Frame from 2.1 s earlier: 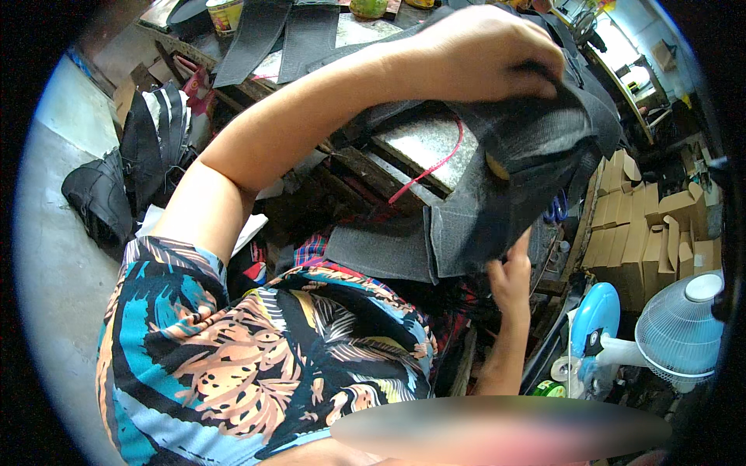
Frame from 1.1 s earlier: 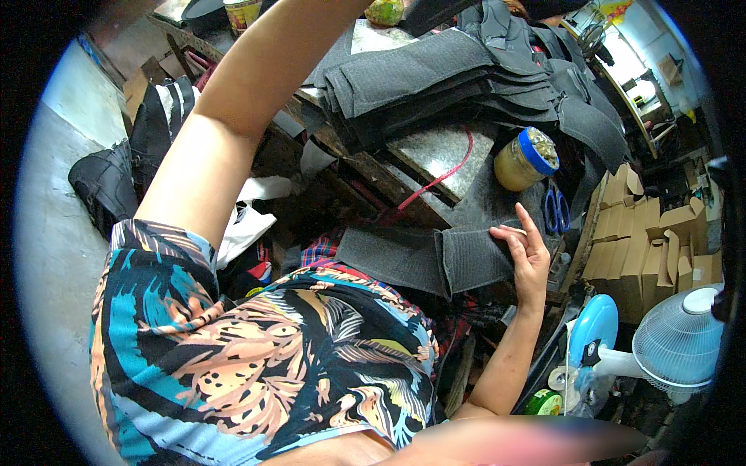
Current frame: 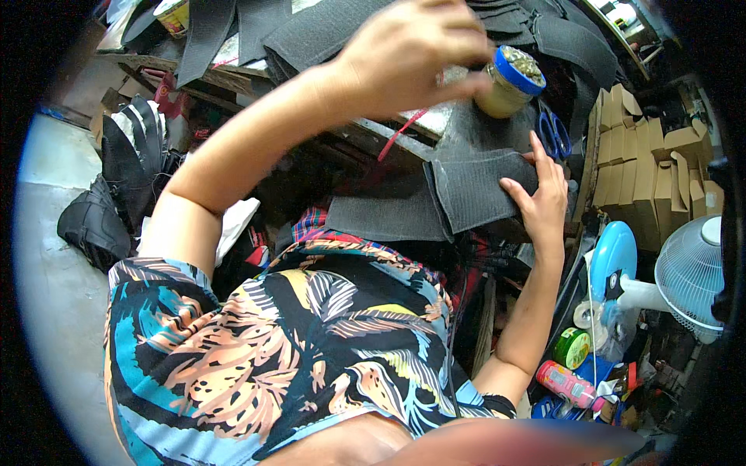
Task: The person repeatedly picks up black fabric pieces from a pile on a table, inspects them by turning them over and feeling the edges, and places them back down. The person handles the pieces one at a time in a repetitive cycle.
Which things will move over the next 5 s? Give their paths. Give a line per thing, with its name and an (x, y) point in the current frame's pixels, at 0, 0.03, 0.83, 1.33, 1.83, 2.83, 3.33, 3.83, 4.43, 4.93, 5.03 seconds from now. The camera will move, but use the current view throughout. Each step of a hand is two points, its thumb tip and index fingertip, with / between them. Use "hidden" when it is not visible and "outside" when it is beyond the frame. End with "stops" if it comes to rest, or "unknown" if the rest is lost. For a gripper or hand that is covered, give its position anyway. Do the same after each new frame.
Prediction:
black stitched fabric strip: (438, 198) (438, 193) (512, 146) (513, 144) (509, 150) (504, 166) (502, 172) (488, 142) outside outside outside
left hand: (474, 90)/(484, 43) (472, 119)/(483, 73) (512, 147)/(510, 135) (515, 158)/(521, 144) (496, 120)/(498, 135) (504, 177)/(506, 173) (470, 134)/(474, 169) (507, 23)/(513, 10) outside outside outside
right hand: (502, 179)/(531, 132) (504, 177)/(530, 131) (530, 172)/(577, 135) (520, 166)/(579, 133) (523, 179)/(576, 140) (516, 200)/(581, 157) (523, 219)/(566, 166) (553, 178)/(598, 140) (545, 160)/(578, 137) stops

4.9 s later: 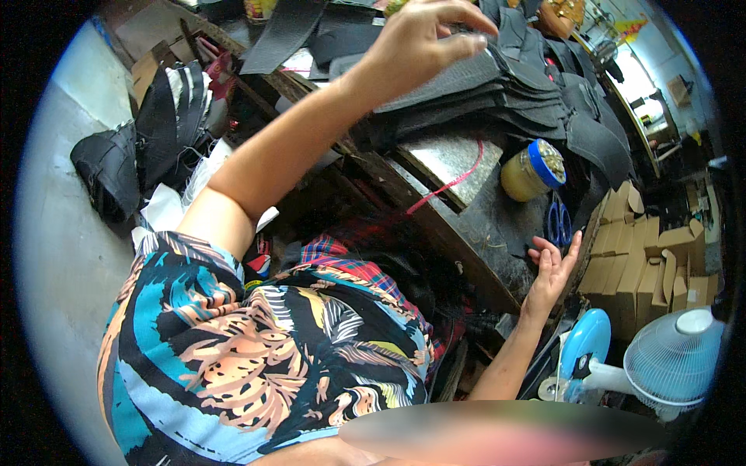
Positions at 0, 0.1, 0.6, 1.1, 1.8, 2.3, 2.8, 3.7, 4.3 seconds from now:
black stitched fabric strip: (440, 29) (433, 30) (407, 34) (485, 60) (482, 49) stops
left hand: (474, 46)/(483, 31) (452, 11)/outside (416, 25)/(415, 18) (494, 77)/(506, 56) (477, 115)/(486, 46) (475, 118)/(481, 40) (471, 111)/(486, 41) (469, 113)/(481, 39) (466, 113)/(478, 40)
right hand: (547, 248)/(577, 231) (547, 248)/(577, 231) (545, 248)/(575, 230) (543, 248)/(571, 229) (546, 246)/(570, 229) (542, 246)/(568, 228) (590, 184)/(623, 174) (566, 145)/(600, 129) (573, 142)/(582, 133)

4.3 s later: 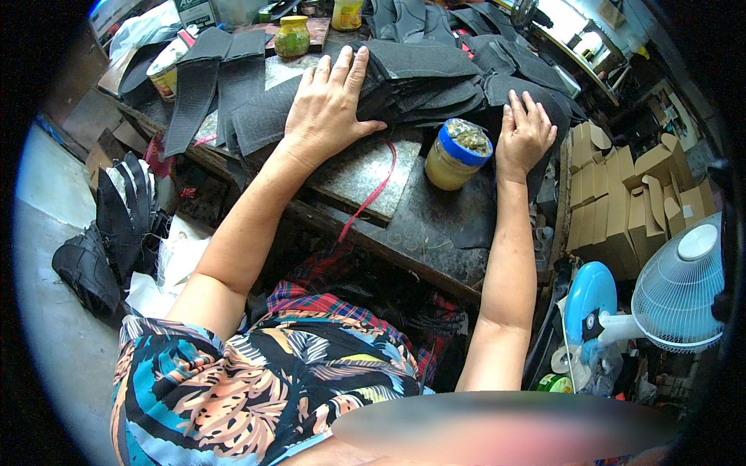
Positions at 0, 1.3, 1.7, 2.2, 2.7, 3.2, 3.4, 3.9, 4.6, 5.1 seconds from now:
black stitched fabric strip: (532, 98) (512, 76) (473, 73) (419, 151) (401, 120) (388, 143) (387, 136) (394, 131) (382, 133) (382, 151)
left hand: (378, 121)/(361, 47) (373, 102)/(336, 39) (425, 192)/(414, 150) (400, 146)/(413, 136) (364, 114)/(387, 114) (403, 159)/(404, 136) (397, 149)/(393, 127) (365, 125)/(377, 131) (342, 124)/(345, 134) (382, 158)/(386, 142)
right hand: (503, 107)/(510, 93) (540, 103)/(543, 81) (502, 114)/(507, 88) (475, 130)/(469, 120) (429, 119)/(466, 76) (415, 138)/(439, 81) (404, 145)/(432, 83) (421, 138)/(437, 80) (415, 138)/(439, 83) (396, 154)/(425, 83)

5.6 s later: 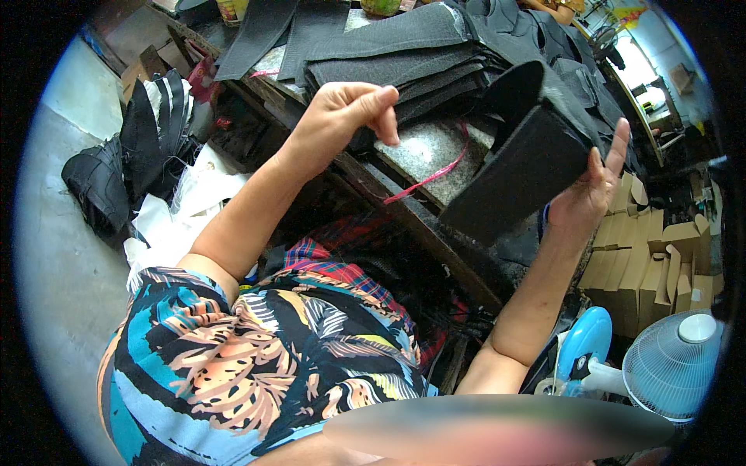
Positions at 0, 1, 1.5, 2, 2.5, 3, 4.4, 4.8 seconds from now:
black stitched fabric strip: (562, 119) (567, 50) (459, 28) (461, 36) (397, 66) stops
black stitched fabric strip: hidden hidden hidden hidden (603, 148) (613, 148) (533, 195) (517, 192)
left hand: (397, 92)/(396, 134) (515, 4)/outside (421, 14)/(435, 1) (445, 42)/(440, 19) (480, 134)/(502, 108) (473, 193)/(487, 164) (507, 208)/(523, 184) (513, 199)/(518, 186)
right hand: (580, 148)/(607, 113) (591, 156)/(628, 140) (581, 146)/(619, 132) (600, 155)/(630, 156) (582, 163)/(632, 178) (599, 168)/(631, 162) (557, 223)/(586, 189) (522, 206)/(567, 173)

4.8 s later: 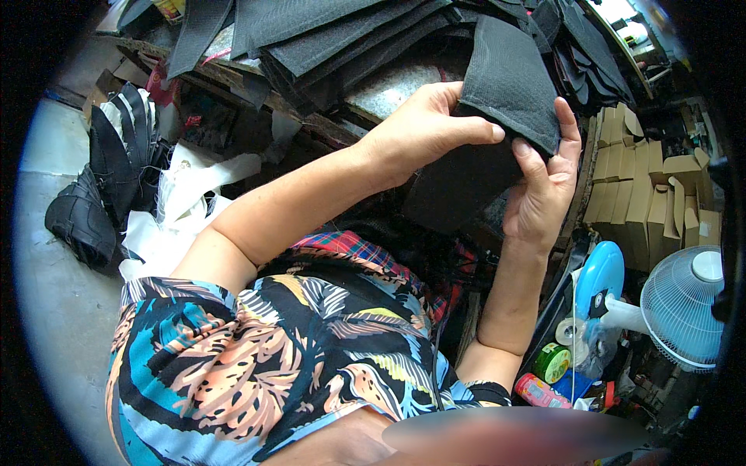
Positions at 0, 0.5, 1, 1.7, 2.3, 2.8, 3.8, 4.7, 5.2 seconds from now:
black stitched fabric strip: (507, 126) (498, 129) (493, 144) (480, 208) outside outside outside stops
black stitched fabric strip: hidden hidden hidden hidden hidden hidden (586, 38) (611, 105) (568, 76)
left hand: (504, 133)/(507, 119) (475, 104)/(474, 121) (464, 133)/(463, 117) (495, 141)/(549, 96) outside outside (456, 10)/outside outside (460, 353)/(495, 315)
right hand: (515, 141)/(559, 101) (522, 153)/(558, 104) (501, 154)/(568, 107) (515, 224)/(552, 172) (578, 172)/(612, 154) (537, 174)/(561, 148) (561, 66)/(574, 44) (663, 111)/(668, 100) (626, 119)/(635, 102)

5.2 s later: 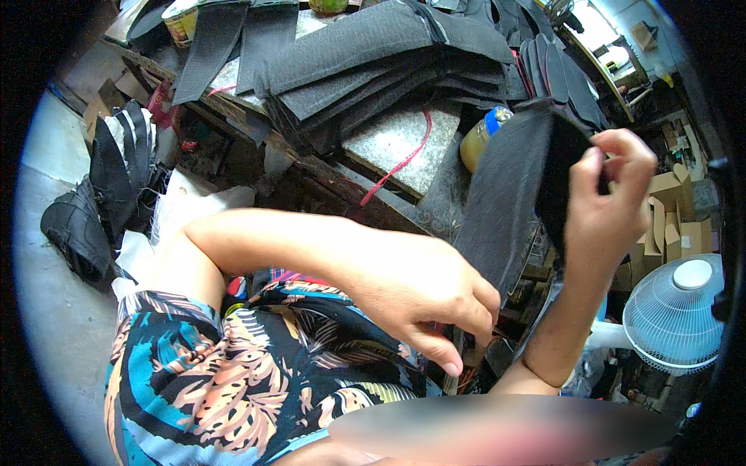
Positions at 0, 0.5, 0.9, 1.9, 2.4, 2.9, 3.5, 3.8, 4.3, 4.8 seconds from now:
black stitched fabric strip: (542, 122) (510, 146) (488, 214) (483, 178) (466, 183) (452, 194) (453, 211) (466, 227) (461, 255) (407, 12)
left hand: (444, 377)/(475, 343) (492, 235)/(490, 160) (479, 201)/(479, 218) (456, 164)/(465, 173) (470, 196)/(477, 180) (450, 196)/(450, 194) (427, 208)/(383, 197) (418, 153)/(433, 126) (457, 233)/(476, 217) outside
right hand: (596, 156)/(604, 140) (514, 235)/(516, 241) (437, 267)/(437, 256) (513, 190)/(534, 143) (481, 193)/(521, 139) (480, 224)/(511, 166) (480, 229)/(509, 174) (495, 245)/(525, 182) (525, 256)/(518, 211) (498, 224)/(539, 186)

